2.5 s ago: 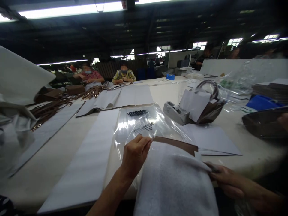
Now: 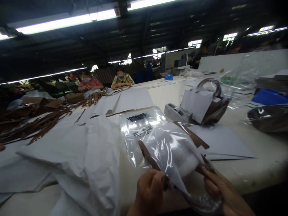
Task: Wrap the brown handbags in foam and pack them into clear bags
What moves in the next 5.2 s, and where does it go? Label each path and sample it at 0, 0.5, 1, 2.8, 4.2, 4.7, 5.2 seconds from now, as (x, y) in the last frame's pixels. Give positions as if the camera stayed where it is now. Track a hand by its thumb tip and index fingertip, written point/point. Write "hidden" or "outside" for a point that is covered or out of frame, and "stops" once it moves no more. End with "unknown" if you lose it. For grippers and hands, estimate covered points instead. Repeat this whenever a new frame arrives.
brown handbag wrapped in white foam: (173, 156) (173, 158) (168, 147) (143, 136) stops
clear plastic bag: (162, 147) (157, 141) (164, 140) (137, 136) (141, 137) (140, 134) (142, 129)
white cardboard sheet: (223, 143) (223, 143) (223, 143) (217, 141) hidden (162, 144) (142, 127)
left hand: (156, 176)/(160, 176) (176, 125)/(174, 113) (175, 159)/(182, 147) (200, 182)/(198, 171) (140, 150)/(141, 147) (138, 148)/(139, 145) (142, 146)/(142, 138)
right hand: (202, 168)/(198, 169) (195, 166)/(193, 157) (192, 158)/(192, 161) (215, 129)/(216, 126) unknown

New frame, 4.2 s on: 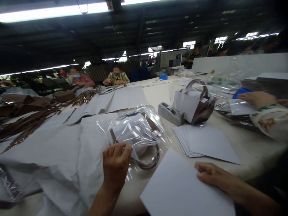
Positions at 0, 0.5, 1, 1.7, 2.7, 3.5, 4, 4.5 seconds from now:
clear plastic bag: (133, 137) (131, 133) (134, 128) (129, 132) (129, 136) (128, 134) (128, 134) (133, 133)
white cardboard sheet: hidden (152, 143) (133, 126) stops
white cardboard sheet: (212, 143) (212, 143) (212, 143) (209, 137) (218, 133) (208, 140) (217, 135) (205, 195)
white cardboard sheet: hidden hidden hidden hidden (216, 136) (207, 146) (209, 150) (216, 153)
left hand: (130, 150)/(131, 147) (127, 148)/(129, 145) (133, 146)/(133, 137) (131, 145)/(134, 136) (147, 165)/(149, 157) (195, 150)/(200, 151) (204, 147)/(201, 146) (144, 165)/(146, 160)

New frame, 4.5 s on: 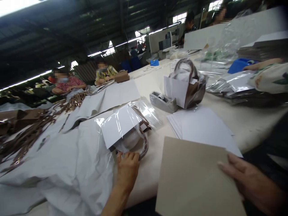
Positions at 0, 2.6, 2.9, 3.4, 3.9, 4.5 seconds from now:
brown handbag wrapped in white foam: (127, 133) (131, 133) (141, 140) (148, 141) (155, 142) (151, 146)
clear plastic bag: (124, 131) (130, 124) (139, 132) (146, 129) (151, 131) (150, 137)
white cardboard sheet: (121, 125) (137, 121) (150, 130) (166, 149) (170, 141) (165, 141)
white cardboard sheet: (196, 180) (96, 143) (98, 159) (113, 166) (115, 159) (108, 168)
left hand: (137, 160)/(139, 155) (79, 83)/(83, 90) (56, 86)/(58, 96) (76, 89)/(80, 99) (94, 108)/(98, 114) (123, 96)/(126, 105)
right hand: (211, 165)/(202, 157) (122, 90)/(136, 94) (137, 88)/(152, 86) (138, 85)/(152, 84) (143, 92)/(139, 84) (132, 97)/(147, 103)

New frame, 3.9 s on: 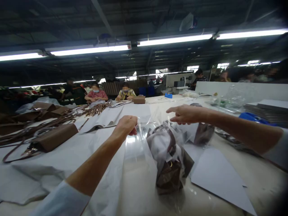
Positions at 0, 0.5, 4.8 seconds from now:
large crumpled white wrapping sheet: (94, 174) (94, 174) (53, 149)
left hand: (137, 122)/(138, 127) (159, 120)/(160, 126) (7, 146)/(1, 144)
right hand: (171, 121)/(166, 114) (167, 123)/(172, 129) unknown

